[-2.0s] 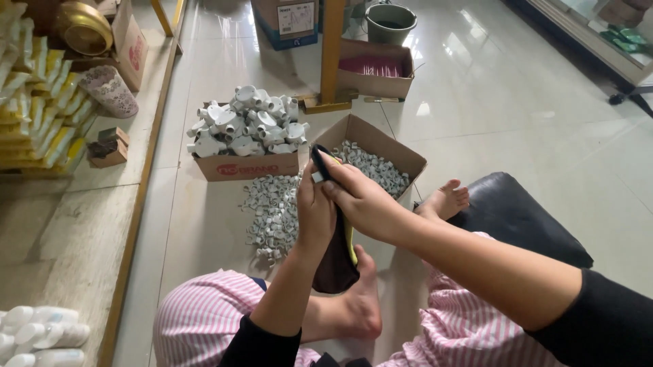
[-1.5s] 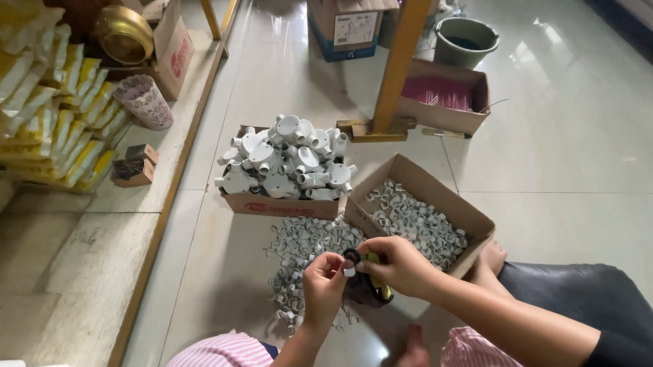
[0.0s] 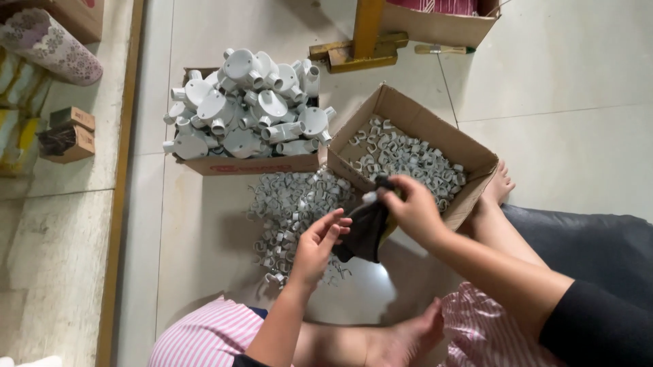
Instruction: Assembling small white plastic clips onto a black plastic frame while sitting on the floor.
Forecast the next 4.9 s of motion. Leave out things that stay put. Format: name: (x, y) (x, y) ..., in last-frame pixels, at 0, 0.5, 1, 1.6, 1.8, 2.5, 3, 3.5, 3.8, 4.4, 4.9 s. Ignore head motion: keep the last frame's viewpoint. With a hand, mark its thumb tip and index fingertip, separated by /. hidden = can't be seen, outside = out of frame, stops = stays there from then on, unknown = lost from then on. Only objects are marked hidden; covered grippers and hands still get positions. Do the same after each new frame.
black and green cloth: (365, 230) (391, 206) (395, 238) (372, 267) (362, 274) (354, 274) (364, 266) (365, 271) (363, 274) (346, 261) (347, 277)
open cardboard box of small clips: (412, 161) (412, 161) (408, 158) (404, 189) (399, 198) stops
small white plastic clip: hidden hidden (321, 228) (314, 218) (316, 217) (336, 227) (339, 236) (345, 239) (343, 242) (333, 233) hidden
left hand: (337, 226)/(341, 212) (340, 275)/(345, 260) (328, 234)/(320, 223) (317, 225)/(313, 211) (317, 226)/(314, 208) (327, 245)/(324, 211) (329, 243)/(320, 204) (339, 243)/(327, 207) (337, 245)/(336, 217) (330, 232)/(333, 216) (309, 246)/(311, 235)
right hand: (384, 197)/(382, 185) (418, 158)/(408, 155) (412, 224)/(426, 226) (374, 243)/(394, 254) (371, 262)/(382, 266) (345, 247)/(339, 237) (356, 233)/(353, 220) (354, 240)/(346, 228) (353, 252)/(348, 244) (338, 304)/(343, 296) (348, 329)/(349, 314)

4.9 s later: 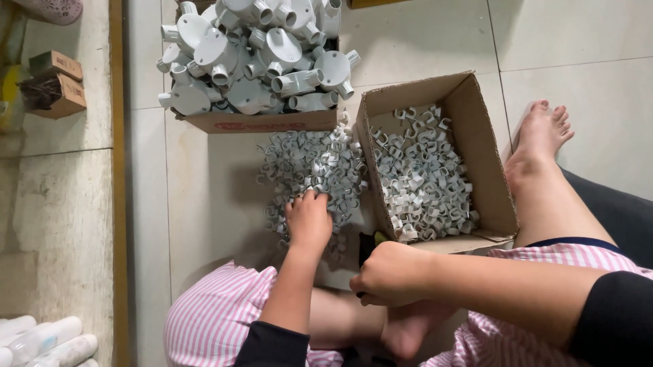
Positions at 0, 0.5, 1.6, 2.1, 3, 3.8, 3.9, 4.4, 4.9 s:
black and green cloth: (369, 248) (385, 259) (384, 259) (378, 253) (369, 243) (377, 250) stops
left hand: (327, 213)/(329, 200) (331, 214)/(329, 211) (342, 202)/(340, 195) (348, 199)/(348, 189) (349, 203)/(358, 187) (344, 202)/(342, 193) (343, 202)/(340, 190) (348, 202)/(341, 190) (348, 201)/(349, 202)
right hand: (369, 302)/(371, 287) (358, 218)/(357, 210) (363, 217)/(340, 191) (360, 203)/(347, 178) (368, 280)/(357, 276) (361, 204)/(353, 189) (367, 196)/(359, 179) (358, 206)/(347, 188) (363, 209)/(360, 196)

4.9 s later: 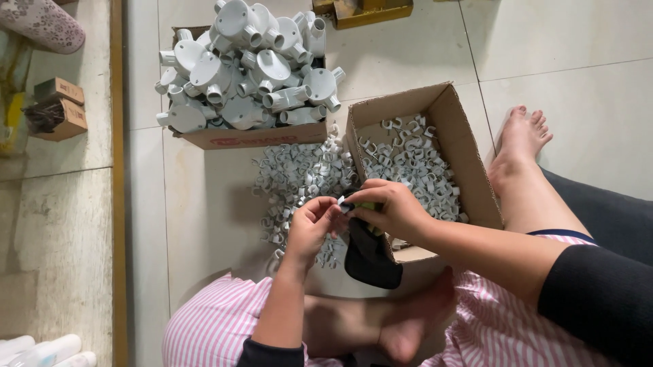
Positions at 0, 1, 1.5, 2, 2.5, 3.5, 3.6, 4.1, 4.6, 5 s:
black and green cloth: (369, 252) (368, 247) (375, 248) (387, 263) (377, 271) (369, 231) (369, 233) (365, 241) stops
small white plastic clip: (342, 202) (335, 201) (363, 236) (344, 207) hidden hidden hidden hidden hidden hidden
small white plastic clip: hidden hidden hidden hidden hidden (325, 205) (327, 202) (343, 208) (343, 204) (351, 218)
left hand: (339, 207)/(340, 208) (329, 209)/(339, 228) (355, 230)/(354, 244) (340, 210)/(341, 224) (320, 230)/(323, 224) (321, 204)/(321, 195) (324, 201)/(326, 189) (346, 209)/(337, 204) (345, 205)/(339, 197) (345, 210)/(344, 205)
right hand: (354, 214)/(350, 202) (354, 201)/(348, 182) (365, 193)/(342, 204) (382, 286)/(387, 286) (375, 292)/(365, 281) (360, 197)/(355, 191) (358, 199)/(350, 189) (352, 202)/(345, 193) (350, 205)/(344, 190) (354, 204)/(349, 195)

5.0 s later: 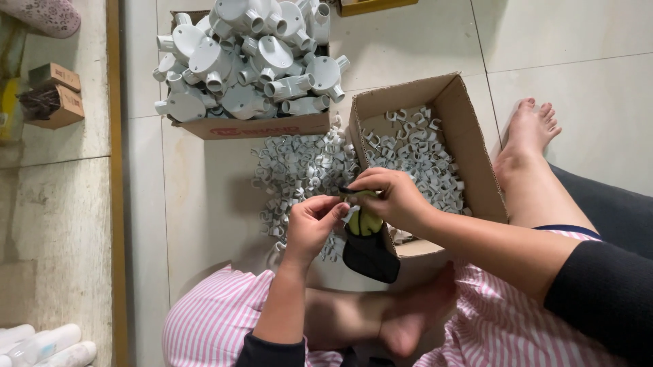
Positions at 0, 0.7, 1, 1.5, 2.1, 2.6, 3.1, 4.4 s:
black and green cloth: (367, 236) (374, 219) (368, 242) (369, 240) (368, 244) (372, 246) (377, 218) (363, 238)
left hand: (345, 203)/(344, 198) (346, 200)/(347, 194) (336, 195)/(339, 196) (347, 200)/(351, 193) (346, 201)/(345, 200) (357, 202)/(362, 219) (327, 203)/(324, 199) (341, 201)/(341, 199)
right hand: (355, 198)/(349, 188) (388, 156)/(383, 168) (352, 223)/(339, 196) (356, 202)/(360, 197) (349, 210)/(344, 188) (362, 198)/(358, 203) (421, 150)/(401, 171) (342, 208)/(333, 192)

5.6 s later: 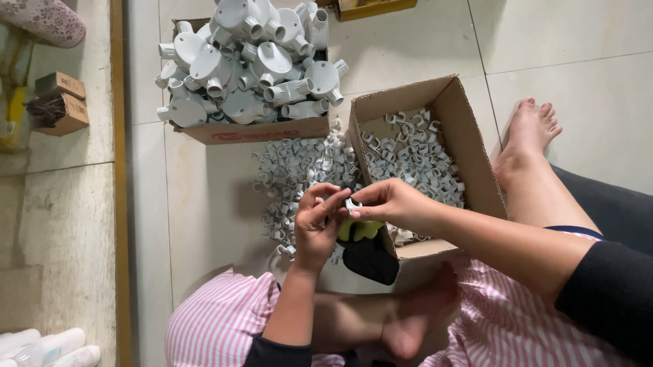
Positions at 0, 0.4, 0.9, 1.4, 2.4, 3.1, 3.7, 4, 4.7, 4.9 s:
black and green cloth: (367, 245) (375, 224) (376, 218) (367, 225) (365, 241) (367, 238) (367, 239) (366, 247) (359, 244) (365, 235)
small white plastic clip: (352, 206) (375, 164) (402, 156) hidden hidden hidden hidden hidden hidden hidden
small white plastic clip: hidden hidden hidden (332, 197) (346, 212) (353, 204) (342, 204) (341, 202) (348, 214) hidden
left hand: (347, 207)/(346, 191) (339, 200)/(339, 194) (341, 226)/(342, 224) (341, 206)/(328, 191) (356, 216)/(344, 188) (347, 211)/(343, 220) (335, 205)/(337, 228) (333, 201)/(337, 225) (339, 211)/(346, 219) (372, 215)/(366, 200)
right hand: (348, 218)/(342, 207) (372, 168)/(389, 183) (396, 156)/(390, 168) (359, 195)/(351, 187) (349, 207)/(347, 200) (354, 190)/(366, 197) (350, 209)/(352, 199) (349, 213)/(348, 202) (363, 299)/(367, 288) (369, 291)/(368, 283)

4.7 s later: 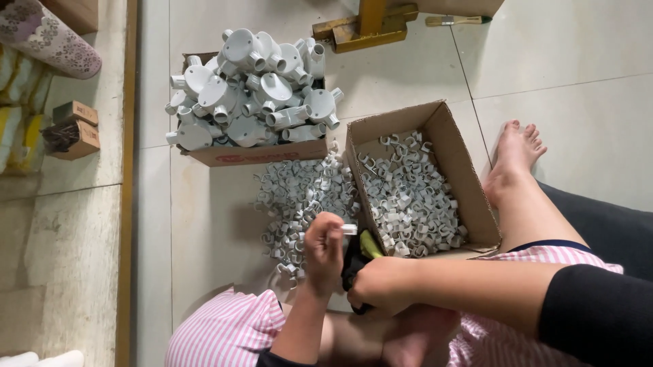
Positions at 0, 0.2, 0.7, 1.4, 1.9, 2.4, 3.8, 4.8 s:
black and green cloth: (360, 260) (365, 252) (365, 244) (362, 200) (351, 231) (360, 232) (379, 216) (355, 238)
small white plastic clip: hidden hidden hidden (327, 215) (327, 220) (340, 224) hidden hidden
left hand: (340, 226)/(347, 234) (372, 231)/(366, 217) (336, 263)/(334, 241) (323, 213)/(324, 208) (331, 224)/(337, 226) (350, 228)/(337, 213) (317, 227)/(315, 220) (332, 216)/(341, 228)
right hand: (365, 315)/(368, 304) (371, 307)/(369, 300) (359, 206)/(359, 204) (380, 188)/(362, 163) (348, 225)/(333, 209) (354, 208)/(350, 220) (407, 182)/(405, 182) (346, 221)/(344, 215)

